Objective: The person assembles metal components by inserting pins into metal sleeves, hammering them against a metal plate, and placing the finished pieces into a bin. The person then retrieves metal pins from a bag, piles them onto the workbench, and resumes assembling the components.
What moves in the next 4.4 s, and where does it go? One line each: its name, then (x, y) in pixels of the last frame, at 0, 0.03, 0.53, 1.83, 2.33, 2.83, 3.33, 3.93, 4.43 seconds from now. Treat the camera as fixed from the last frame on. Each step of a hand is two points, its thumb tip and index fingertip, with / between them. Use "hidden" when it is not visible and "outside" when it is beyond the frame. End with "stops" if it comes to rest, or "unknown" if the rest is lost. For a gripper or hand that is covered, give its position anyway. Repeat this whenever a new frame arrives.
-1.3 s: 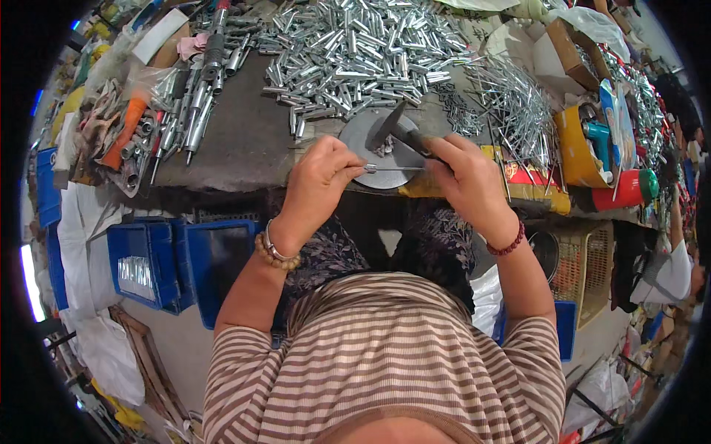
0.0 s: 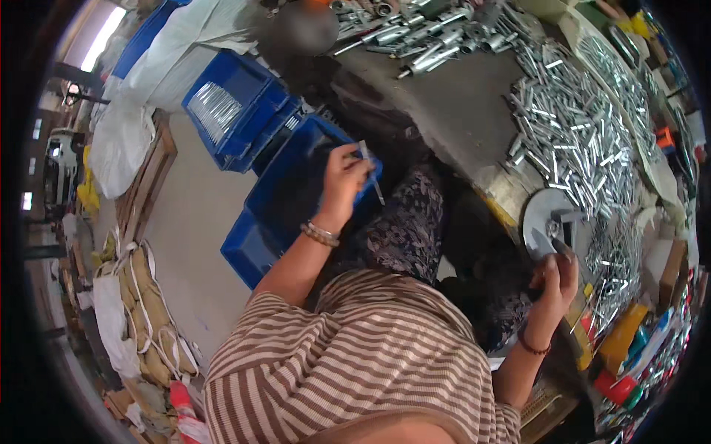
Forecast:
hammer: (568, 235) (567, 234) (569, 238) (569, 234) (567, 234) (568, 235) (567, 254) (565, 242) (565, 242)
assembled metal sleeve and rod: (371, 173) (359, 172) (333, 154) (354, 162) (354, 162) (362, 156) hidden hidden hidden
blue plastic bin: (306, 183) (306, 183) (306, 183) (321, 187) (339, 188) stops
metal sleeve: hidden hidden hidden hidden hidden hidden hidden (512, 150) (522, 211)
left hand: (369, 163)/(359, 149) (359, 165)/(348, 153) (335, 150)/(327, 146) (355, 220)/(360, 202) (368, 191)/(368, 177) (352, 155)/(350, 149) (399, 118)/(396, 116) (501, 149)/(505, 130) (521, 212)/(525, 202)
right hand: (549, 257)/(553, 241) (550, 258)/(554, 242) (556, 264)/(558, 252) (551, 262)/(551, 251) (548, 261)/(548, 250) (547, 264)/(548, 253) (533, 264)/(533, 253) (573, 314)/(588, 309) (575, 315)/(589, 301)

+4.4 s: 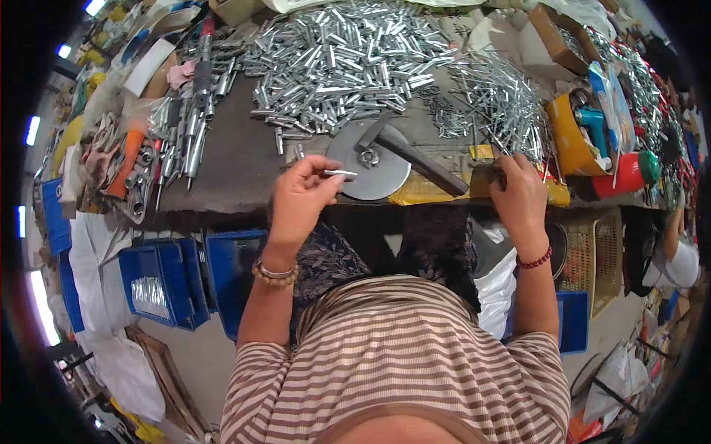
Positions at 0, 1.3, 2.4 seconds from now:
metal sleeve: (340, 173) (354, 179) (352, 180)
left hand: (339, 176)/(337, 164) (345, 183)/(347, 173) (345, 184)/(348, 173)
right hand: (499, 181)/(498, 158) (400, 185)/(392, 177) (433, 145)/(437, 138)

